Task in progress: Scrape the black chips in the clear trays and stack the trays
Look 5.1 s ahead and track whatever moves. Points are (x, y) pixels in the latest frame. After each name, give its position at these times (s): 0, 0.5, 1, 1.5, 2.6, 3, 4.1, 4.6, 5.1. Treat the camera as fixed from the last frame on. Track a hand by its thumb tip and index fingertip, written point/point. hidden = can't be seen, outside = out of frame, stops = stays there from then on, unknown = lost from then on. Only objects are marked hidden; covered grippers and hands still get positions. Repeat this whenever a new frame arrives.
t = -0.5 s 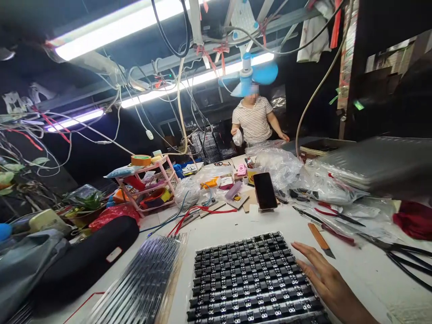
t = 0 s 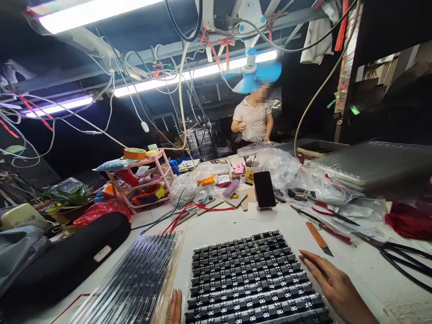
clear tray of black chips: (248, 282) (249, 285) (255, 291) (253, 291) (254, 290) (256, 294) (254, 288) (249, 277) (251, 278)
right hand: (306, 263)/(299, 253) (297, 254)/(293, 245) (295, 244)/(290, 238) (285, 265)/(271, 246) (284, 236)/(275, 230) (295, 246)/(272, 238) unknown

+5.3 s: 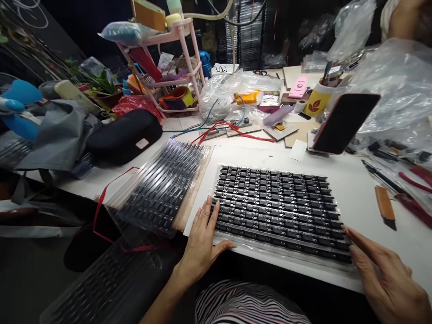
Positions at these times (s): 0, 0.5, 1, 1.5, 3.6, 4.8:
clear tray of black chips: (277, 209) (264, 205) (257, 202) (256, 200) (275, 202) (275, 202)
empty clear plastic tray: (159, 184) (159, 184) (159, 184) (162, 184) (279, 205) (277, 208)
left hand: (233, 242)/(219, 202) (241, 236)/(231, 201) (252, 240)/(247, 205) (197, 218)/(185, 196) (210, 208)/(212, 202) (219, 200)/(219, 185)
right hand: (354, 254)/(350, 228) (334, 262)/(345, 225) (332, 261)/(353, 222) (342, 264)/(361, 229) unknown

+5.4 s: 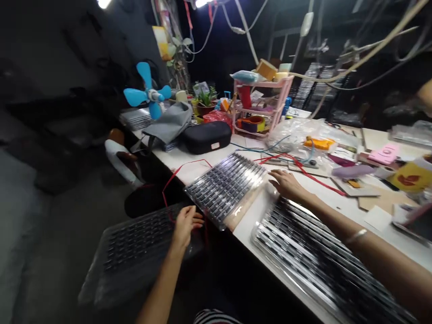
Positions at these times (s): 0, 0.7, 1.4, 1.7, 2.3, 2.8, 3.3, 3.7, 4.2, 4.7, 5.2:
clear tray of black chips: (226, 186) (200, 206) (337, 259) (355, 273) (383, 312) (373, 257) (349, 268) (351, 258) (355, 257) (350, 257) (343, 260)
empty clear plastic tray: (317, 257) (317, 257) hidden hidden hidden (347, 243) (333, 261) (333, 251) (340, 250) (330, 250) (327, 255)
left hand: (197, 205)/(195, 208) (171, 227)/(169, 222) (274, 209)/(267, 205) (283, 217)/(283, 201) (271, 263)/(289, 248) (283, 183)/(278, 190) (278, 210)/(270, 195) (276, 217)/(272, 203) (273, 215)/(273, 203) (277, 215)/(274, 204) (282, 215)/(276, 206)
right hand: (272, 181)/(269, 176) (231, 177)/(234, 169) outside/(431, 299) outside outside outside outside (356, 261)/(341, 251) (289, 242)/(285, 246) (340, 263)/(326, 244) outside

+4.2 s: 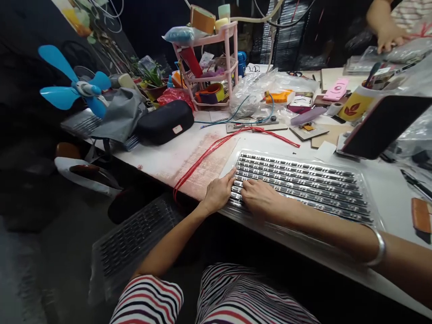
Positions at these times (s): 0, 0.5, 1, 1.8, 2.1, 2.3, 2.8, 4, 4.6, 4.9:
clear tray of black chips: (297, 191) (291, 193) (290, 198) (290, 194) (290, 195) (288, 195) (285, 195) (294, 198) (299, 197) (299, 197)
empty clear plastic tray: (297, 189) (292, 191) (291, 196) (292, 192) (299, 189) (295, 189) (372, 183) hidden (418, 169) outside
left hand: (234, 179)/(235, 169) (236, 178)/(235, 169) (237, 177)/(237, 171) (243, 180)/(235, 168) (244, 179)/(236, 168) unknown
right hand: (247, 198)/(247, 202) (283, 200)/(274, 189) (372, 209)/(363, 203) (390, 197)/(375, 183) (411, 199)/(405, 174) (417, 200)/(419, 173) outside unknown

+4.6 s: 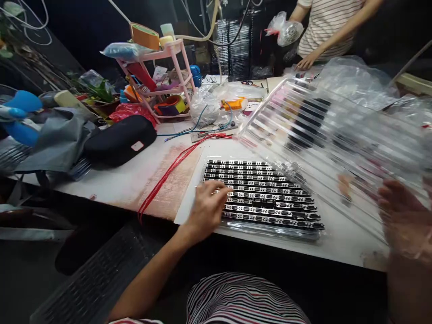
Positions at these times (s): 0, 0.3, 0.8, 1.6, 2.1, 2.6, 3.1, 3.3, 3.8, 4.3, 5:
clear tray of black chips: (258, 193) (258, 193) (258, 193) (258, 193) (258, 193) (255, 193) (257, 197) (269, 217) (257, 159) (258, 193) (258, 192)
empty clear plastic tray: (334, 153) (356, 158) (385, 162) (305, 179) (262, 193) (255, 190) (259, 195) (270, 215) (259, 156) hidden hidden
left hand: (227, 195)/(232, 189) (266, 210)/(263, 212) (274, 210)/(281, 212) (221, 164)/(231, 169) (196, 188)/(198, 179) (204, 187)/(207, 174) (202, 197)/(206, 183) (200, 227)/(213, 208) (191, 165)/(196, 164) (209, 168)/(207, 179) (206, 178)/(207, 181)
right hand: outside/(424, 176) outside outside (402, 194)/(386, 182) (313, 183)/(314, 170) (312, 185)/(300, 175) (319, 197)/(302, 178) (333, 210)/(320, 190) (337, 155)/(328, 158) (298, 178)/(308, 188) (297, 187)/(304, 187)

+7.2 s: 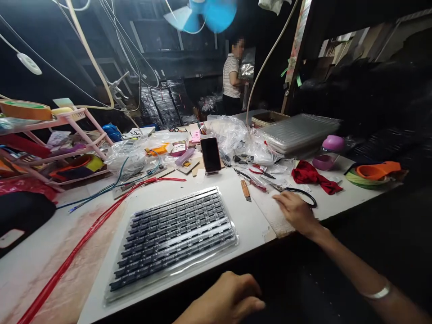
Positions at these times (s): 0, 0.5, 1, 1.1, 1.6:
thin black scraper pen: (244, 176) (244, 176) (244, 176) (246, 172) (264, 154)
right hand: (278, 201)/(271, 199) (259, 174)/(263, 177) (258, 174)/(258, 174) (255, 177)/(255, 179) (264, 167)/(266, 168)

